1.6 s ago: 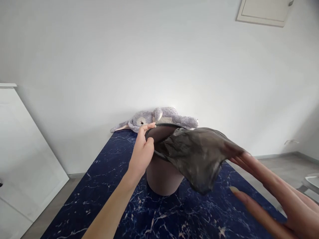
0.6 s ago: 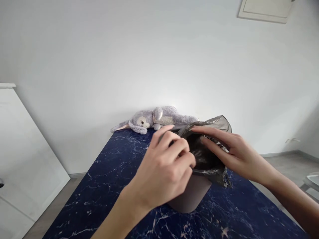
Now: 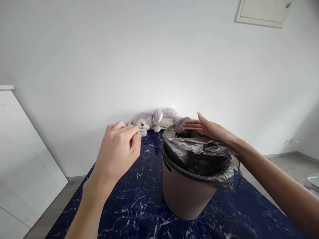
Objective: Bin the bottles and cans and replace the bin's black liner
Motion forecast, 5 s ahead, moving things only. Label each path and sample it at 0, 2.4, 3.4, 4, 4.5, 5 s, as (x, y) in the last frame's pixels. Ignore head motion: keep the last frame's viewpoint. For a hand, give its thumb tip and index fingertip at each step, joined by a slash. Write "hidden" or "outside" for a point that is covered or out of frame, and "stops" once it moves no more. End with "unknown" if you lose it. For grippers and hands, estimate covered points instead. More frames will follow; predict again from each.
brown plastic waste bin: (192, 179) (192, 179) (192, 179) (210, 196) (242, 196) (267, 197)
black bin liner: (202, 153) (197, 172) (192, 165) (210, 172) (236, 173) (273, 176)
left hand: (136, 133)/(137, 149) (164, 133)/(165, 130) (161, 136)/(161, 133) (187, 204)/(187, 151) (175, 183)/(173, 164) (165, 181)/(166, 170)
right hand: (197, 115)/(183, 124) (258, 174)/(252, 169) unknown

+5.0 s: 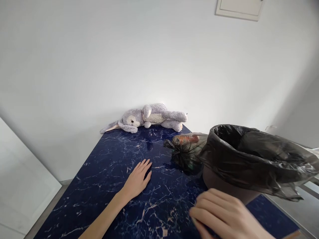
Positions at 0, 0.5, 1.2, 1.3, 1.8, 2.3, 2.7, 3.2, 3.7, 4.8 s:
translucent black rubbish bag: (187, 151) (187, 151) (187, 151) (187, 151) (187, 151) (189, 148) (190, 147) (159, 158) (153, 162) (150, 160)
left hand: (153, 173)/(154, 164) (150, 180)/(152, 169) (135, 163)/(137, 162) (134, 163)/(136, 161) (134, 164)/(136, 163) (133, 164)/(137, 165) (135, 164)/(138, 165) (149, 184)/(148, 170) (143, 177)/(145, 170) (142, 175)/(143, 168)
right hand: (189, 215)/(185, 221) (161, 166)/(161, 173) (160, 170)/(161, 177) (160, 170)/(161, 177) (162, 166)/(163, 174) (179, 156)/(180, 150) (181, 158)/(179, 153) (159, 177)/(154, 170) (159, 176)/(154, 170) (162, 172)/(160, 158)

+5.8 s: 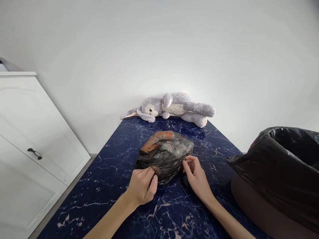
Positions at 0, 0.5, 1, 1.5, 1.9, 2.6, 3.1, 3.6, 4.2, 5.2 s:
translucent black rubbish bag: (163, 156) (165, 157) (169, 165) (168, 161) (168, 162) (163, 166) (161, 166) (167, 166) (166, 163) (164, 166)
clear water bottle with teal cap: hidden hidden hidden (156, 162) (156, 161) (90, 160) (98, 160) stops
left hand: (154, 177)/(156, 185) (139, 159)/(139, 166) (153, 192)/(162, 188) (151, 168)/(144, 167) (154, 165)/(147, 166) (84, 139)/(63, 150) (92, 141)/(78, 144) (147, 179)/(152, 176) (171, 177)/(178, 167) (58, 184)/(34, 165)
right hand: (184, 161)/(184, 160) (184, 161)/(183, 161) (186, 162)/(185, 164) (185, 162)/(184, 166) (185, 163)/(184, 166) (182, 166)/(183, 169) (182, 166)/(182, 169) (182, 167)/(182, 169) (184, 162)/(187, 159) (188, 163)/(191, 160)

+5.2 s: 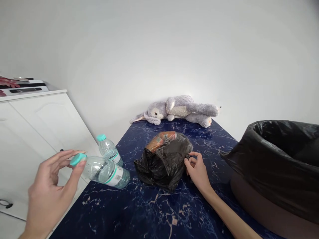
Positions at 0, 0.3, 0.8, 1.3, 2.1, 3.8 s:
clear water bottle with teal cap: (104, 172) (94, 171) (94, 170) stops
left hand: (86, 161)/(73, 150) (84, 157)/(73, 146) (88, 159)/(76, 148) (160, 170)/(169, 159) (153, 153)/(153, 146) (81, 200)/(74, 202)

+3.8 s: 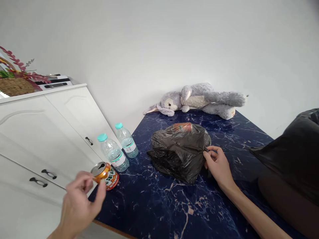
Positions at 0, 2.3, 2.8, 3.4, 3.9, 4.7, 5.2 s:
translucent black rubbish bag: (180, 153) (182, 179) (185, 180) (193, 180) (194, 179) (192, 181) (188, 186)
orange soda can: hidden (181, 160) (127, 176) (126, 175) (122, 164) stops
left hand: (104, 178)/(97, 179) (185, 165)/(185, 156) (128, 187)/(130, 164) (110, 185)/(128, 167) (125, 178)/(136, 163) (176, 173)/(173, 156) (167, 201)/(169, 188)
right hand: (202, 151)/(207, 150) (211, 148)/(207, 151) (221, 145)/(219, 148) (233, 142)/(231, 148) (232, 142)/(231, 147) (204, 178)/(202, 158) (231, 195)/(222, 170)

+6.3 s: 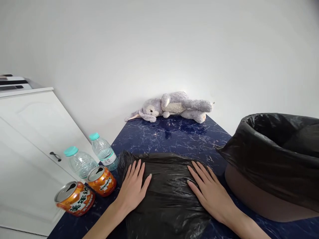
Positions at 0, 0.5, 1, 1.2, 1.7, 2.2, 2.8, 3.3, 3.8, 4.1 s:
translucent black rubbish bag: (167, 194) (171, 197) (172, 198) (168, 192) (173, 190) (167, 186) (167, 201) (191, 207) (199, 182) (196, 168)
right hand: (188, 185)/(187, 167) (206, 233)/(203, 198) (226, 217)/(215, 205) (217, 204)/(214, 192) (192, 199)/(189, 176) (189, 186)/(185, 168) (151, 231)/outside unknown

